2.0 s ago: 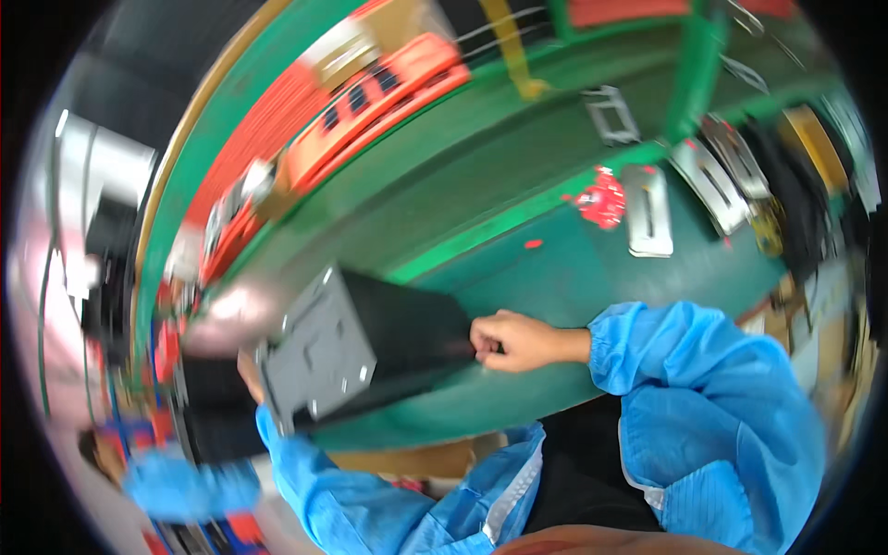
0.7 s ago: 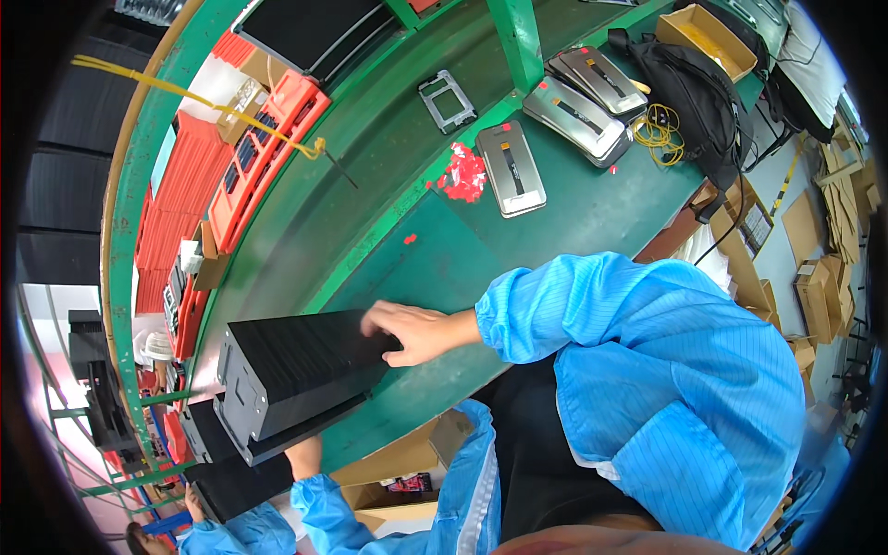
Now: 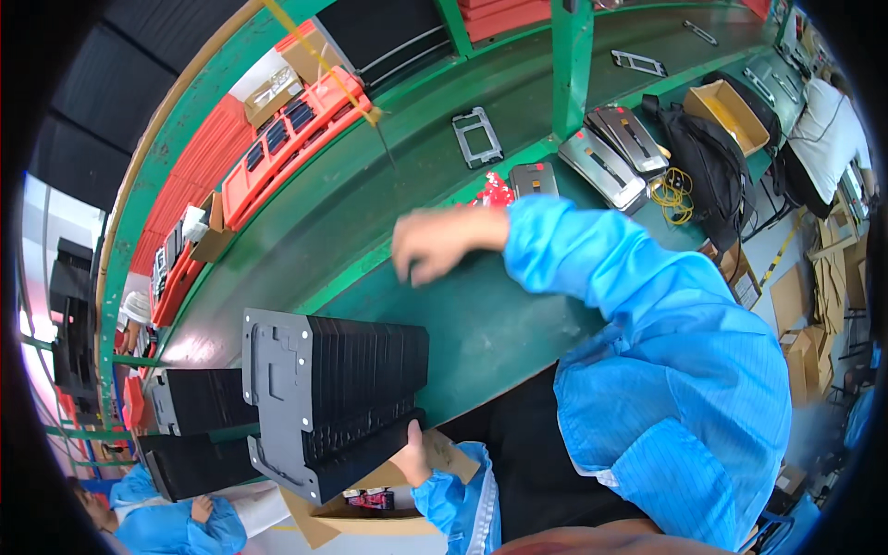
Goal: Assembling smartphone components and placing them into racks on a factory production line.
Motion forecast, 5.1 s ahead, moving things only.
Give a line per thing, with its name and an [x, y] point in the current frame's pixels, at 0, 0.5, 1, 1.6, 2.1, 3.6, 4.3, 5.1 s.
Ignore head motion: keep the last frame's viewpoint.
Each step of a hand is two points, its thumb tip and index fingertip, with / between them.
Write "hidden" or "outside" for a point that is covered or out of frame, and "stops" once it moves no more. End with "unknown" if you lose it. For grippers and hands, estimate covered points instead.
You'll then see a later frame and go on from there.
tall stack of black trays: [333, 395] [340, 368] [321, 356] stops
silver phone mid-frame: [476, 137] [477, 124] [326, 407] [263, 443] [260, 356] stops
phone screen panel: [534, 183] [534, 183] [534, 183] [533, 192] [532, 199] [472, 313] [480, 355] [330, 372]
left hand: [412, 418]/[380, 413] [414, 430]/[369, 416] [337, 461]/[228, 464] [359, 450]/[255, 452] [391, 397]/[357, 391] [486, 334]/[490, 306] [497, 367]/[517, 359] [317, 463]/[352, 378]
right hand: [423, 285]/[407, 278] [492, 109]/[497, 103] [360, 303]/[361, 282] [279, 378]/[283, 356] [522, 237]/[519, 216] [484, 305]/[473, 290] [491, 317]/[487, 313] [407, 413]/[370, 420]

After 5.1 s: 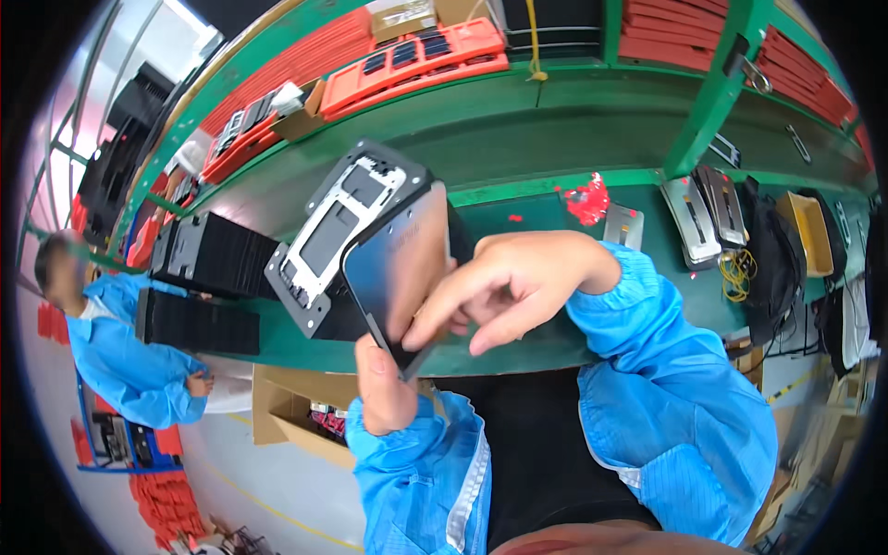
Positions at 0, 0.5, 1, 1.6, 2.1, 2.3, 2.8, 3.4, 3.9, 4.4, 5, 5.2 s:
phone screen panel: [398, 275] [326, 226] [339, 225] [340, 229] [350, 229] [350, 229] [350, 229] hidden hidden hidden hidden hidden
thin tool on yellow cord: [538, 89] [538, 89] [538, 89] [538, 89] [546, 113] [429, 282] [393, 300] [482, 104] [464, 89] stops
silver phone mid-frame: [724, 148] [724, 148] [724, 148] [724, 148] [724, 148] [724, 148] [724, 148] [724, 148] [724, 148] [609, 126] [574, 157] [479, 263]
single black tray: hidden hidden hidden hidden hidden hidden hidden [320, 252] [341, 245] stops
left hand: [355, 353]/[421, 288] [323, 249]/[282, 197] [340, 254]/[290, 190] [303, 292]/[267, 232] [320, 298]/[295, 247] [339, 322]/[304, 245] [348, 316]/[301, 244] [309, 337]/[299, 335] [298, 343]/[248, 317] [345, 299]/[242, 250] [350, 304]/[247, 260] [355, 297]/[249, 253]
right hand: [470, 339]/[432, 332] [427, 197]/[408, 130] [419, 229]/[392, 181] [420, 227]/[393, 180] [519, 115]/[512, 119] [475, 316]/[469, 332] [390, 334]/[403, 328] [489, 129]/[484, 102] [606, 103]/[628, 97] [581, 114]/[575, 104] [580, 152]/[582, 149] [492, 203]/[504, 188]

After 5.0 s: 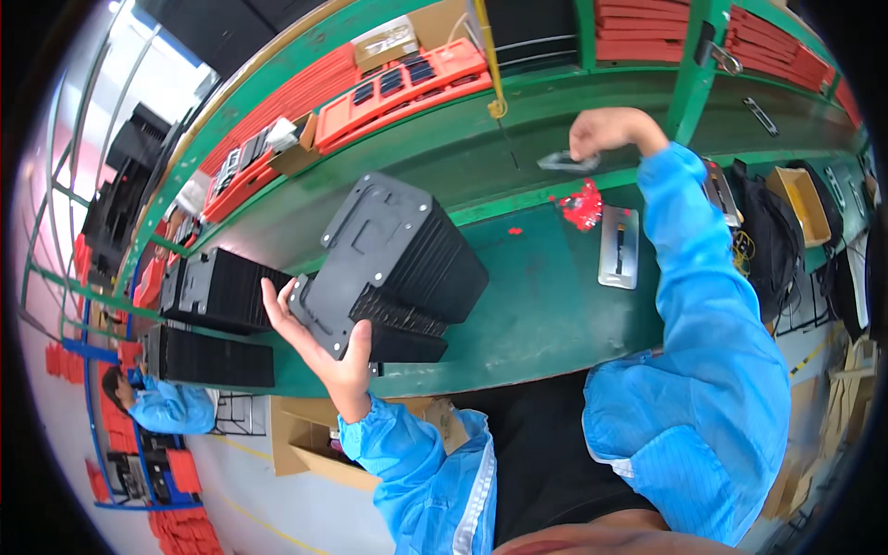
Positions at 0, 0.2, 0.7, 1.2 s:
silver phone mid-frame: [569, 162] [492, 262] [338, 277] [347, 276]
left hand: [366, 319]/[262, 283] [370, 313]/[263, 276] [374, 309]/[263, 278] [369, 322]/[316, 284]
right hand: [575, 158]/[577, 155] [496, 213]/[505, 198] [373, 222]/[383, 208] [364, 244]/[389, 221]

